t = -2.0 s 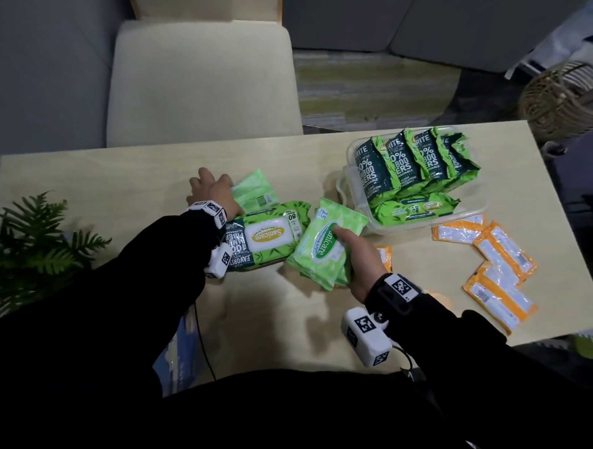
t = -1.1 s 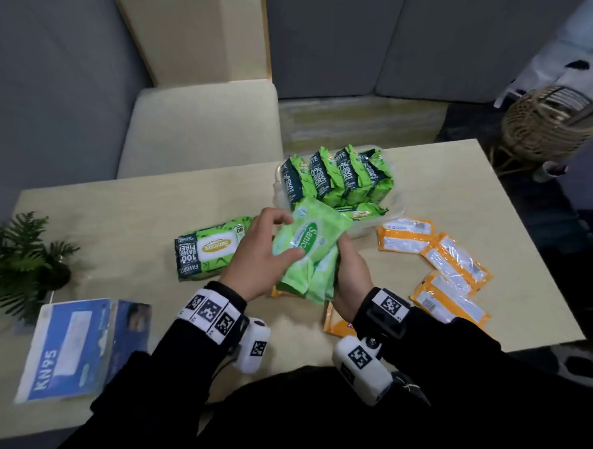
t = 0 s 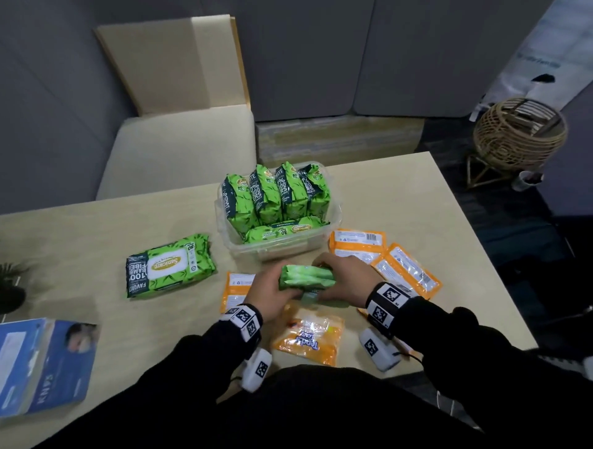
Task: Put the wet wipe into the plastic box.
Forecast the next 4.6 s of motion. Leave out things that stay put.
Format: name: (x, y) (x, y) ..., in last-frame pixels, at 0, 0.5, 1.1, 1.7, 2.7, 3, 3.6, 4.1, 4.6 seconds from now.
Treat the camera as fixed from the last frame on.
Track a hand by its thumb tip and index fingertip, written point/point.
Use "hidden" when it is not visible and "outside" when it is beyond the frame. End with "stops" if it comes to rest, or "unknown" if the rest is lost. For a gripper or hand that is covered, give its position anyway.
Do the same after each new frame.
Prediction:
bunch of small light green wipe packs: (307, 278) (325, 284) (301, 216) (313, 204) (311, 207) stops
orange Tender Love wipe pack: (238, 292) (238, 292) (238, 292) (238, 292) (238, 292) (238, 292) (262, 291) (284, 281) (284, 277)
orange Tender Love wipe pack: (358, 246) (358, 246) (358, 246) (358, 246) (358, 246) (358, 246) (358, 246) (335, 258) (330, 267)
left hand: (300, 295)/(298, 269) (312, 305)/(308, 276) (284, 236)/(281, 206) (316, 197)/(313, 177) (308, 201)/(303, 189) (246, 196)/(247, 200) (256, 311)/(264, 272) (285, 265)/(289, 279) (298, 303)/(304, 283)
right hand: (318, 297)/(316, 267) (338, 306)/(337, 279) (317, 230)/(318, 204) (325, 215)/(323, 202) (320, 184)/(322, 182) (355, 205)/(361, 215) (320, 270)/(319, 267) (343, 285)/(350, 253) (334, 290)/(341, 260)

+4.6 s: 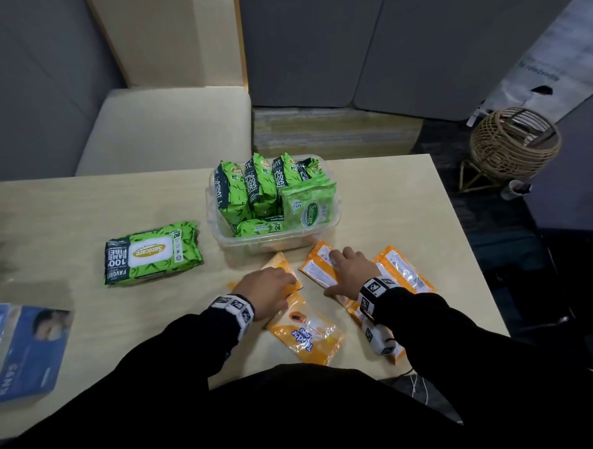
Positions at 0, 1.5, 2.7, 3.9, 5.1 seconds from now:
orange Tender Love wipe pack: (276, 276) (291, 299) (291, 299) (291, 299) (275, 293)
orange Tender Love wipe pack: (306, 331) (298, 317) (292, 309) (308, 289) (307, 333)
orange Tender Love wipe pack: (322, 266) (340, 296) (301, 292) hidden hidden
orange Tender Love wipe pack: (404, 272) (404, 272) (389, 268) (316, 287) hidden
orange Tender Love wipe pack: (375, 329) (375, 329) (375, 329) hidden (361, 277)
left hand: (288, 301)/(295, 281) (282, 295)/(291, 300) (284, 287)/(281, 281) (295, 272)/(298, 265) (262, 313)/(249, 269)
right hand: (325, 290)/(334, 259) (343, 276)/(338, 282) (380, 288)/(399, 266) (311, 278)/(304, 265) (367, 259)/(373, 254)

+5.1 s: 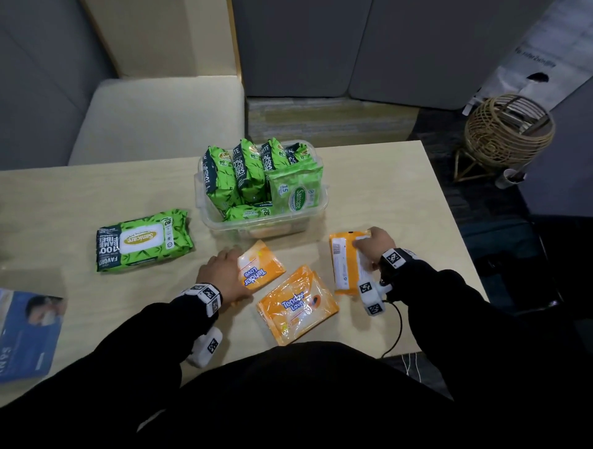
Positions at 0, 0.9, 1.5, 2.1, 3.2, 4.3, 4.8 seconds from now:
orange Tender Love wipe pack: (255, 268) (302, 280) (294, 310) (278, 299) (280, 269) (282, 274) (285, 280)
orange Tender Love wipe pack: (296, 306) (296, 306) (296, 315) (283, 307) (282, 295) (283, 287) (285, 286)
left hand: (252, 298)/(240, 256) (286, 269)/(274, 245) (268, 312)/(250, 309) (269, 303)/(272, 268) (280, 297)/(275, 244) (274, 302)/(281, 255) (276, 311)/(284, 262)
right hand: (356, 244)/(362, 240) (308, 280)/(302, 272) (321, 296)/(334, 295) (305, 278)/(311, 266) (303, 259)/(309, 267) (310, 280)/(307, 268) (314, 280)/(308, 271)

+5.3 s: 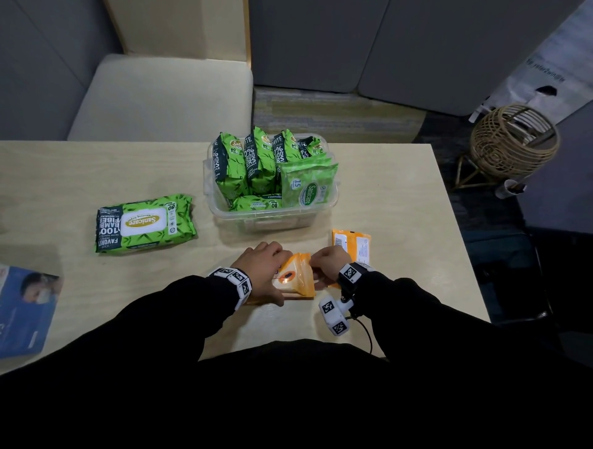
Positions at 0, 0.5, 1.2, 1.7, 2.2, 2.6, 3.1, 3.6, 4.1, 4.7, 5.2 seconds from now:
orange Tender Love wipe pack: (289, 282) (292, 281) (293, 276) (295, 273) (282, 282) (282, 282) (281, 275) (290, 270) (295, 271) (294, 268) (284, 279)
orange Tender Love wipe pack: (351, 250) (351, 250) (351, 250) (349, 257) (337, 245) (280, 258) (280, 266) (290, 266) (294, 268) (293, 266) (284, 277)
left hand: (285, 304)/(289, 254) (292, 305)/(294, 253) (290, 295)/(295, 246) (289, 296)/(299, 239) (313, 229)/(312, 248) (278, 256)/(279, 251) (277, 269)/(265, 240) (287, 293)/(287, 240) (297, 291)/(294, 242) (295, 295)/(293, 241) (287, 291)/(281, 249)
right hand: (314, 263)/(312, 267) (313, 265)/(312, 267) (302, 261)/(313, 263) (344, 249)/(375, 242) (328, 250)/(337, 228) (308, 248)/(317, 240) (301, 266)/(307, 253) (297, 267)/(307, 253) (308, 268)/(313, 257) (293, 270)/(309, 261) (296, 283)/(299, 266)

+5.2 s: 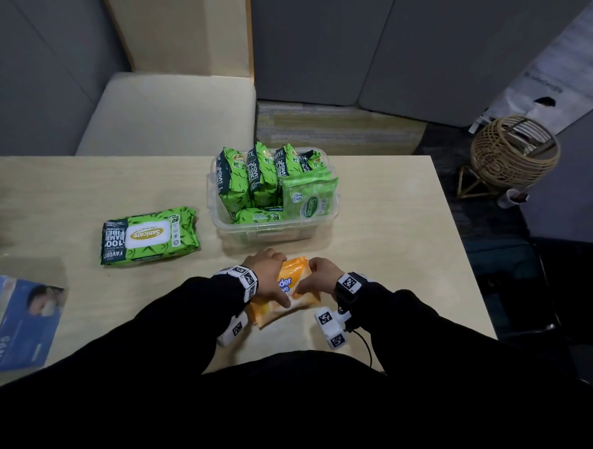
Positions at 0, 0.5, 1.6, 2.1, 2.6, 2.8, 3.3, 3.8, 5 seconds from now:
large green Sanicare wipe pack: (149, 236) (149, 236) (149, 236) (149, 236) (149, 236) (149, 236) (149, 236) (151, 235) (281, 157)
orange Tender Love wipe pack: (285, 291) (295, 263) (240, 176) (261, 188) (254, 193) (255, 194) (260, 189) stops
orange Tender Love wipe pack: (285, 289) (295, 264) (242, 176) (262, 193) (256, 197) (256, 198) (259, 202) (262, 206) (262, 206)
left hand: (289, 303)/(282, 261) (300, 291)/(293, 245) (248, 203)/(236, 174) (271, 213)/(253, 181) (256, 200)/(245, 180) (262, 199)/(248, 180) (134, 170)/(143, 173) (113, 239)/(107, 241) (239, 133)/(235, 157)
right hand: (297, 295)/(301, 277) (301, 271)/(302, 243) (286, 169)/(294, 139) (282, 194)/(282, 151) (270, 184)/(271, 170) (270, 185)/(271, 170) (175, 180)/(174, 182) (184, 220)/(198, 219) (314, 146)/(317, 149)

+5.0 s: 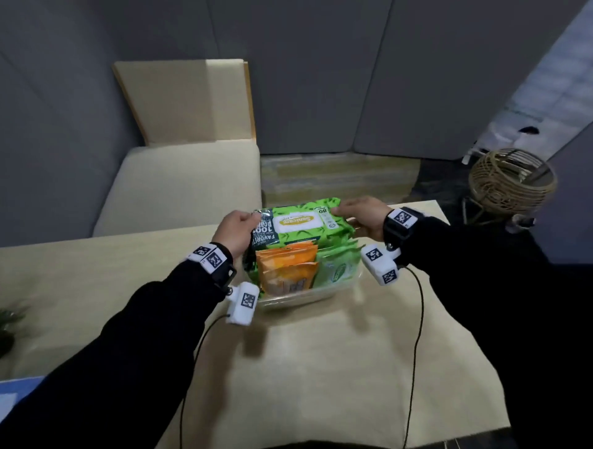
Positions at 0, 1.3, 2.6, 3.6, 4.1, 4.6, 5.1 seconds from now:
large green Sanicare wipe pack: (298, 223) (51, 251) stops
clear plastic box: (302, 263) (302, 263) (73, 277) (51, 282) (51, 282) (51, 281) (47, 284)
blue KN95 mask box: (36, 443) (36, 443) (36, 443) outside (26, 408) stops
left hand: (260, 210)/(257, 231) (227, 247)/(227, 242) (76, 328)/(79, 322) (2, 405)/(2, 408) outside (13, 334)/outside (14, 358)/(0, 340)
right hand: (331, 214)/(334, 216) (356, 240)/(354, 244) (119, 266)/(123, 265) (43, 392)/(63, 393) (86, 324)/(99, 319) (97, 313)/(105, 302) (89, 336)/(94, 336)

